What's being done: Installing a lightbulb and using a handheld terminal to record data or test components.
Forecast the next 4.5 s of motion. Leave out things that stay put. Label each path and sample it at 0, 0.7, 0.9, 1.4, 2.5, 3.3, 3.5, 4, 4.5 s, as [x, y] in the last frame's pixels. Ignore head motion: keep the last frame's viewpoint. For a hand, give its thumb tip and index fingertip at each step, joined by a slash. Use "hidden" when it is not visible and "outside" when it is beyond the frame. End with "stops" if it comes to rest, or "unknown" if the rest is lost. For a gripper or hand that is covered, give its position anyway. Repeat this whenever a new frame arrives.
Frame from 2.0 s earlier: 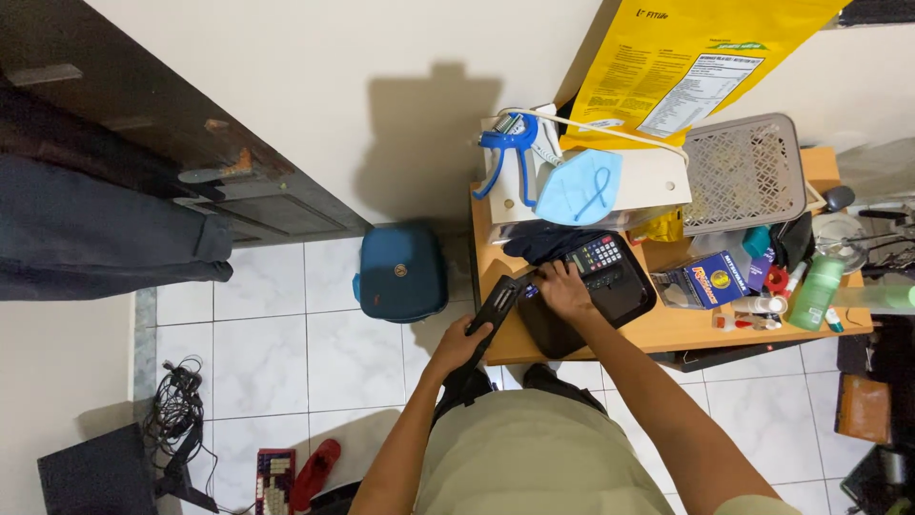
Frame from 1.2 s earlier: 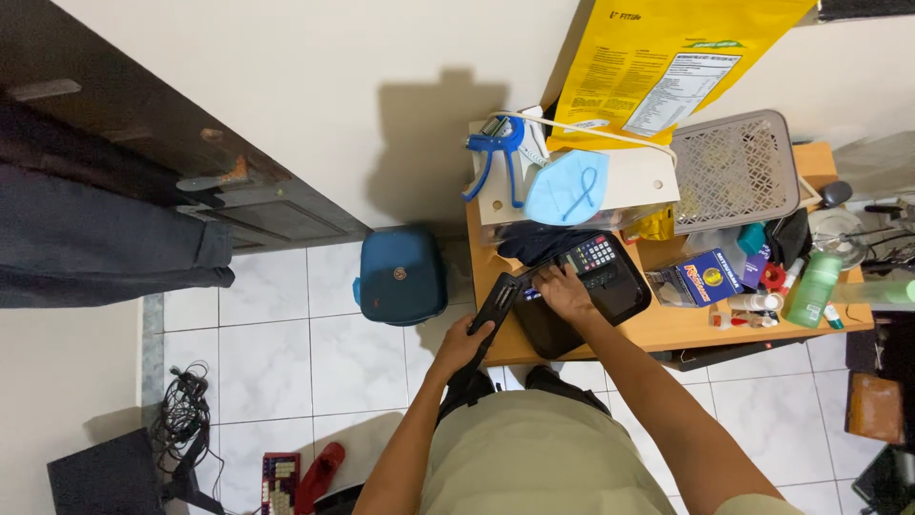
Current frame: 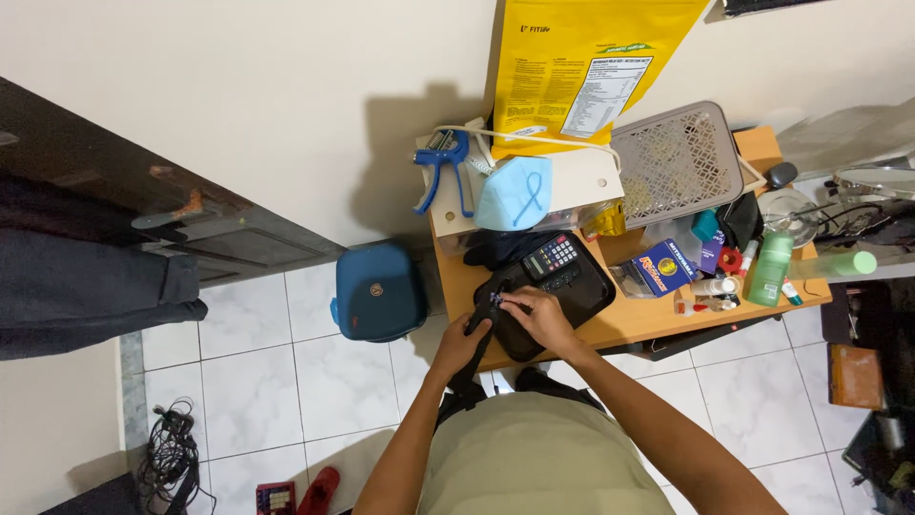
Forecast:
small blue battery: [499, 298] [504, 292] [506, 290] [520, 284] [499, 291] [498, 293] [494, 293] [478, 301] [477, 298]
left hand: [489, 321]/[484, 321] [491, 326]/[488, 328] [488, 323]/[485, 324] [485, 321]/[481, 326] [488, 324]/[483, 325] [489, 325]/[483, 328] [483, 326]/[478, 325] [470, 330]/[467, 333] [472, 326]/[470, 328]
right hand: [503, 307]/[502, 295] [500, 295]/[522, 261] [499, 297]/[510, 275] [512, 288]/[513, 278] [491, 307]/[515, 263] [493, 308]/[506, 270] [488, 304]/[498, 274] [513, 309]/[510, 301] [508, 302]/[507, 293]

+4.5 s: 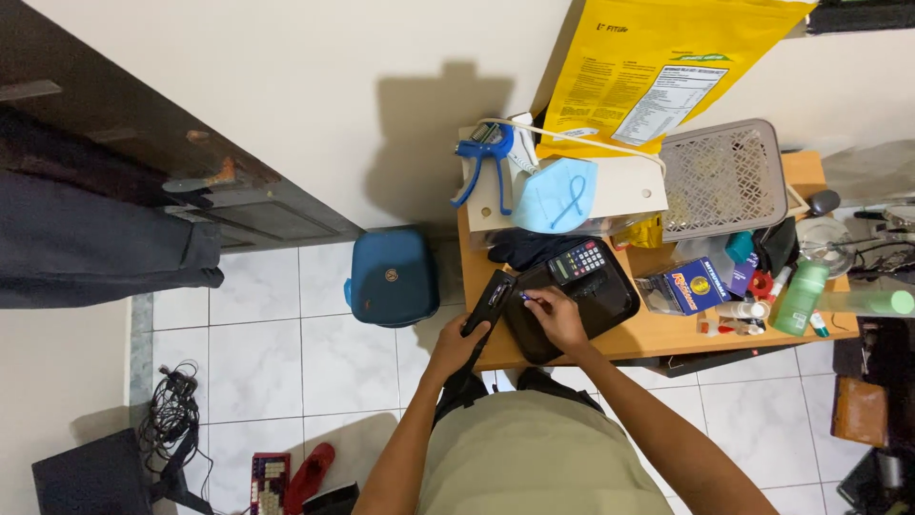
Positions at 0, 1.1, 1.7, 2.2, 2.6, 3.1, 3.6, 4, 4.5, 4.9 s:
long black remote control: [486, 308] [523, 310] [524, 307] [532, 312] [535, 319] [546, 311] [555, 309] [564, 312] [589, 316] [587, 314]
small blue battery: [496, 295] [526, 298] [524, 292] [532, 294] hidden hidden hidden hidden hidden hidden
left hand: [489, 322]/[486, 323] [519, 325]/[509, 323] [517, 316]/[515, 312] [506, 306]/[518, 325] [517, 317]/[520, 320] [524, 320]/[514, 317] [530, 319]/[526, 323] [542, 325]/[536, 322] [554, 352]/[564, 313] [546, 345]/[559, 309]
right hand: [527, 302]/[527, 292] [540, 295]/[543, 284] [535, 308]/[536, 282] [534, 316]/[542, 306] [548, 305]/[557, 278] [566, 289]/[565, 288] [568, 310]/[567, 283] [571, 305]/[577, 288] [598, 314]/[609, 300] [591, 295]/[596, 282]

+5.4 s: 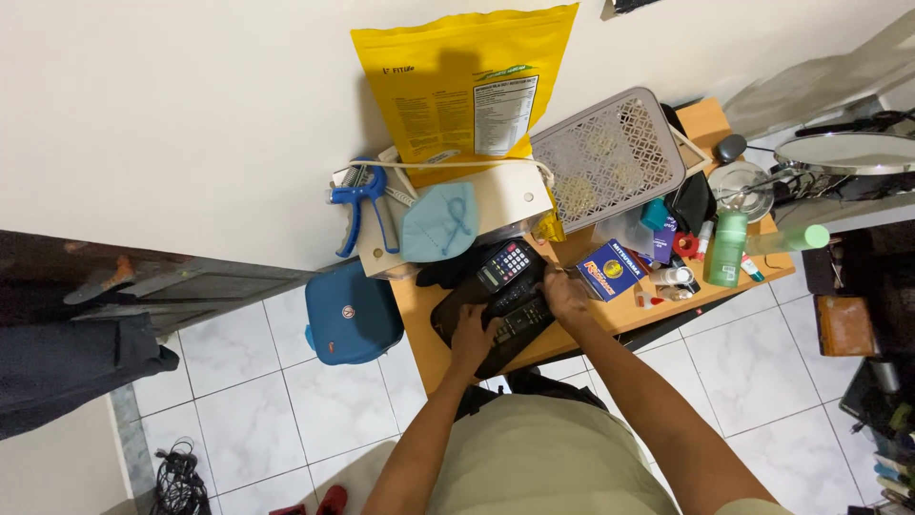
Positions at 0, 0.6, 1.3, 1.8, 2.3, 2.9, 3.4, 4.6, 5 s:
small black remote control: [512, 296] [496, 314] [479, 331] [477, 335] [480, 330] [479, 331] [482, 328] [486, 336] [489, 337]
left hand: [496, 319]/[483, 305] [490, 332]/[484, 326] [479, 341]/[476, 307] [476, 325]/[476, 303] [479, 325]/[478, 303] [491, 331]/[484, 298] [491, 330]/[486, 297] [503, 330]/[492, 294] [503, 332]/[493, 295]
right hand: [537, 286]/[551, 275] [526, 290]/[531, 289] [532, 285]/[518, 276] [514, 311]/[512, 288] [535, 284]/[536, 267] [515, 317]/[512, 300] [527, 302]/[526, 288] [503, 324]/[500, 301] [504, 323]/[501, 303]

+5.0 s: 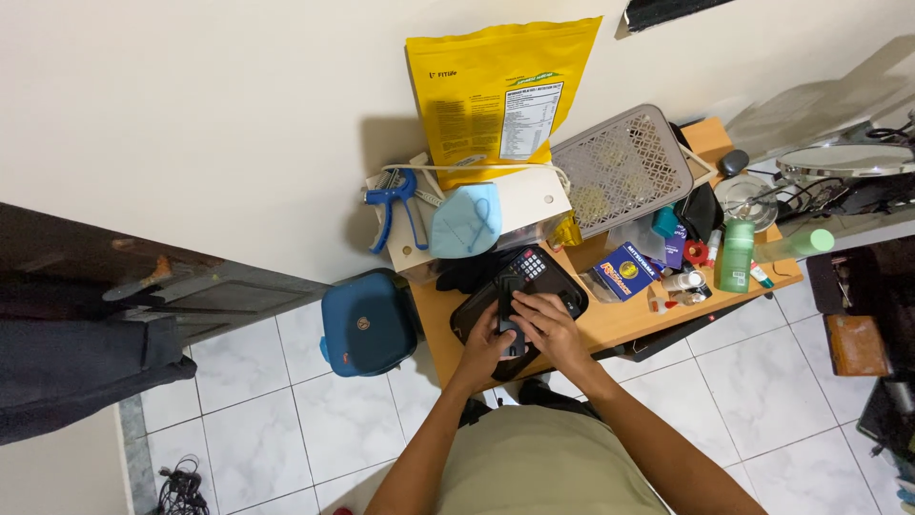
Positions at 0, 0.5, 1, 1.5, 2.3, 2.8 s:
right hand: [516, 322]/[514, 303] [516, 323]/[513, 306] [514, 320]/[516, 306] [535, 302]/[528, 292] [546, 298]/[545, 293] [546, 311]/[541, 310]

